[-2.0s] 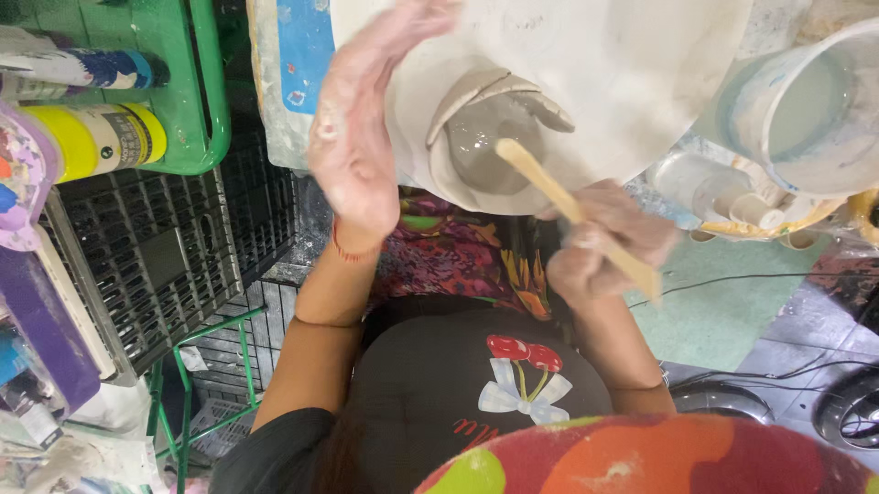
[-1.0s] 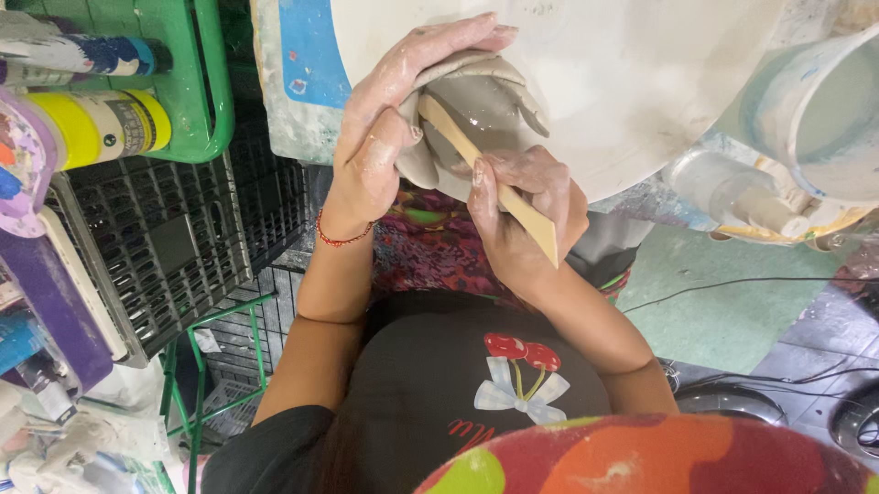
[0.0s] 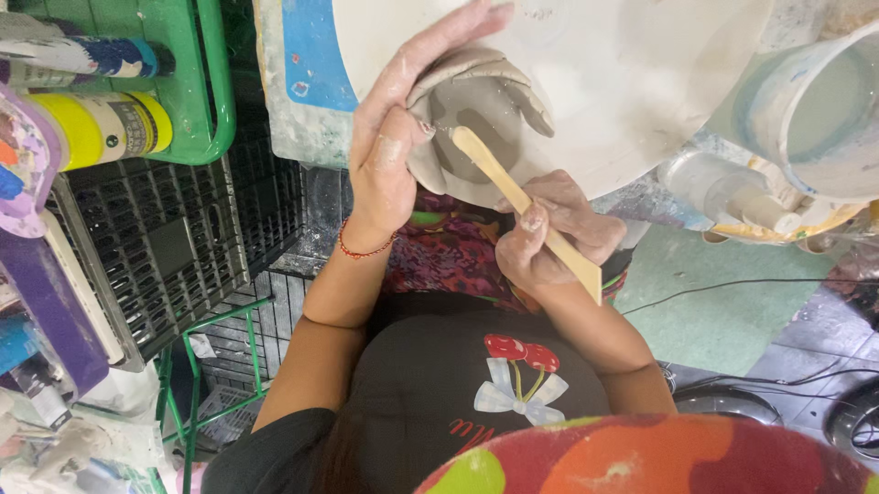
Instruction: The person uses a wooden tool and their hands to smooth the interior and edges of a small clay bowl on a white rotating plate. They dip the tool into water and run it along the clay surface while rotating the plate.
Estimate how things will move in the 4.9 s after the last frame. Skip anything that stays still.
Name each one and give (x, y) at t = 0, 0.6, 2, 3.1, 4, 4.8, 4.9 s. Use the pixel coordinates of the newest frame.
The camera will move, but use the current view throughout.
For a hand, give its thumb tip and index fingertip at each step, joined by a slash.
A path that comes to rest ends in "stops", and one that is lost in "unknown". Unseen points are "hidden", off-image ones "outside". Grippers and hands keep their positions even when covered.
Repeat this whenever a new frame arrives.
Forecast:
wooden modeling tool: (529, 211) (504, 186) (498, 173) (512, 166) (506, 166) (493, 208) (497, 218)
left hand: (419, 116)/(471, 26) (423, 126)/(482, 38) (415, 116)/(481, 39) (406, 117)/(477, 43) (409, 123)/(484, 43) (416, 142)/(431, 20) (409, 137)/(416, 11)
right hand: (531, 208)/(528, 207) (493, 165)/(525, 171) (487, 155)/(512, 160) (507, 142)/(531, 153) (498, 154)/(522, 160) (492, 192)/(511, 193) (495, 204)/(515, 206)

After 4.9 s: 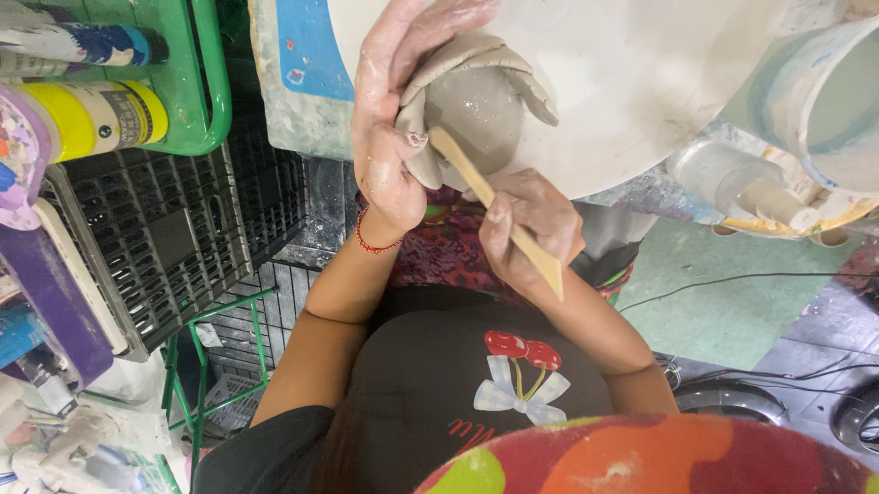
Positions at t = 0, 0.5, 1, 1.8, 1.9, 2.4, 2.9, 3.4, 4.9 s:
wooden modeling tool: (499, 209) (496, 208) (501, 212) (622, 280) (585, 272) (587, 243) (630, 247) (641, 249) outside
small gray clay bowl: (477, 111) (475, 108) (472, 102) (530, 137) (531, 131) (559, 123) (572, 119) (580, 120) hidden
round white rotating plate: (556, 38) (556, 38) (556, 38) (540, 45) (535, 44) (530, 53) (534, 60) (534, 60) hidden
left hand: (404, 123)/outside (423, 125)/(388, 6) (415, 129)/(362, 13) (495, 210)/(522, 59) (494, 195)/(544, 60) (489, 171)/(548, 54) (502, 166)/(547, 60) (502, 167)/(554, 61) unknown
right hand: (496, 194)/(516, 195) (496, 201)/(512, 200) (501, 195)/(494, 203) (648, 313)/(658, 282) (586, 292)/(585, 262) (570, 243)/(596, 237) (616, 245)/(635, 233) (619, 247)/(637, 231) (869, 182)/outside

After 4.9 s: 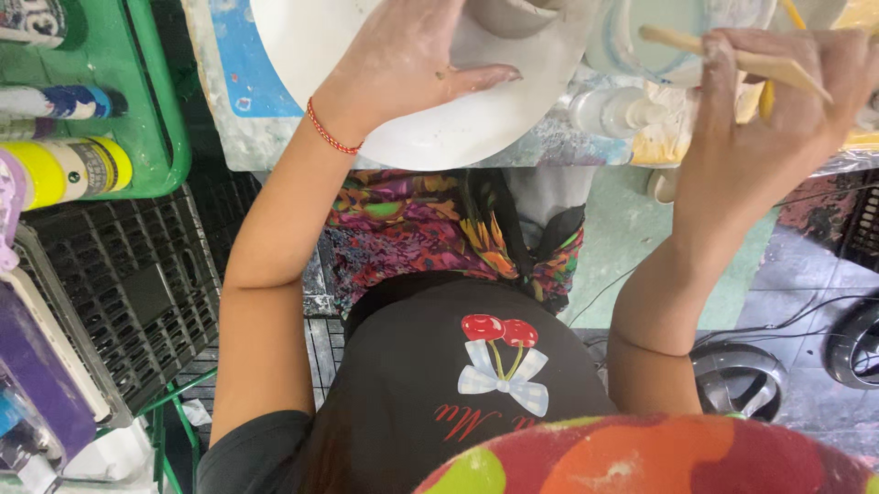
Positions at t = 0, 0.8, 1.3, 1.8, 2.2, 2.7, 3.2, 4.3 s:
wooden modeling tool: (736, 58) (577, 180) (559, 135) (552, 148) (549, 144) (578, 153) (587, 152) (556, 168)
small gray clay bowl: hidden hidden (532, 33) (530, 40) (527, 46) (528, 50) (523, 51) (519, 54)
right hand: (718, 79)/(725, 67) (580, 178)/(592, 172) (560, 137)/(574, 133) (556, 139)/(571, 137) (551, 141)/(564, 145) (564, 144)/(571, 147) (567, 145)/(577, 142) (547, 149)/(549, 150)

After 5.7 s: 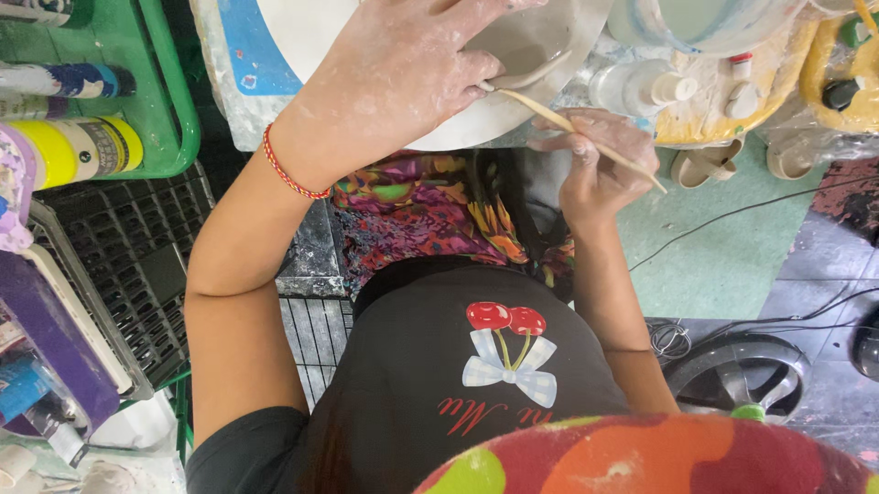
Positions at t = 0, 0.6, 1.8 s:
wooden modeling tool: (580, 133) (570, 136) (581, 162)
left hand: (465, 93)/(461, 83) (467, 95)/(480, 72) (462, 89)/(483, 72)
right hand: (576, 131)/(588, 119) (566, 134)/(564, 121) (570, 144)/(569, 138)

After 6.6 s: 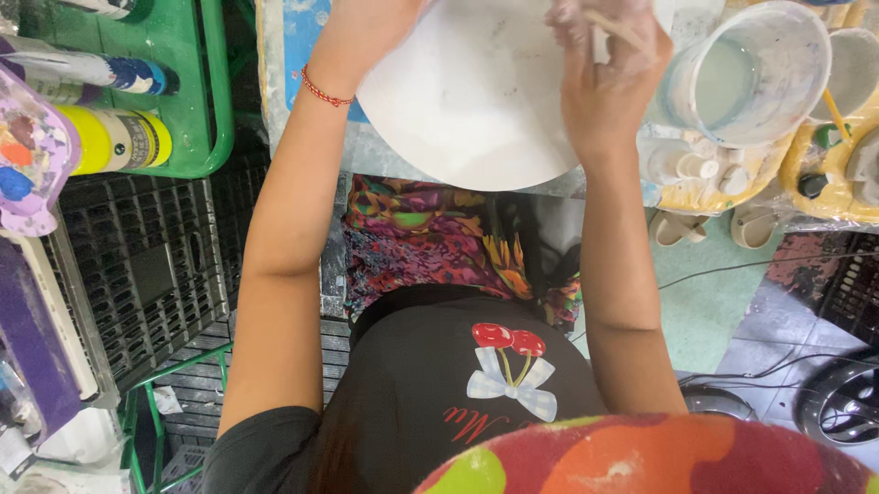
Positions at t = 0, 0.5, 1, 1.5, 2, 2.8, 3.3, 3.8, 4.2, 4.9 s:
wooden modeling tool: (593, 16) (585, 22) (535, 80) (494, 46) (517, 47) (498, 47) (505, 56) (479, 59) (509, 52) (519, 44)
right hand: (570, 1)/(578, 3) outside (532, 94)/(555, 95) (490, 74)/(499, 51) (511, 64)/(513, 54) (490, 80)/(496, 63) (491, 79)/(497, 64) (476, 94)/(479, 52) (496, 76)/(499, 59) (507, 59)/(515, 54)

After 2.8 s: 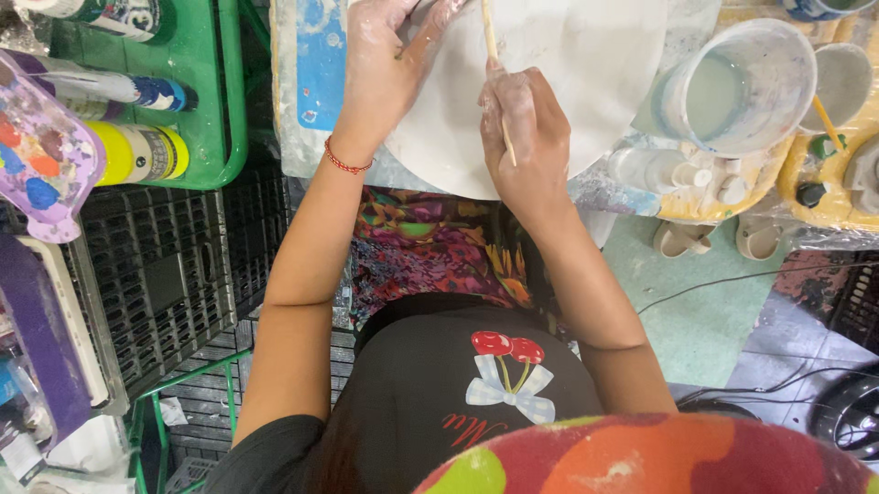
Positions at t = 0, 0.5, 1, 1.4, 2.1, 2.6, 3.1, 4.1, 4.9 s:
wooden modeling tool: (494, 66) (501, 74) (477, 77) (505, 70) (514, 63) (500, 36) (523, 55) (745, 140) (463, 111)
small gray clay bowl: (423, 7) (429, 3) outside outside outside outside outside outside (406, 6)
left hand: (451, 6)/outside (455, 4)/outside (456, 5)/outside (459, 8)/outside outside (454, 1)/outside (452, 8)/outside (429, 39)/outside (430, 32)/outside
right hand: (488, 96)/(493, 80) (489, 95)/(494, 82) (475, 109)/(476, 70) (494, 92)/(495, 77) (503, 77)/(510, 72) (494, 70)/(502, 50) (517, 68)/(524, 45) (736, 140)/(723, 141) (450, 137)/(452, 99)

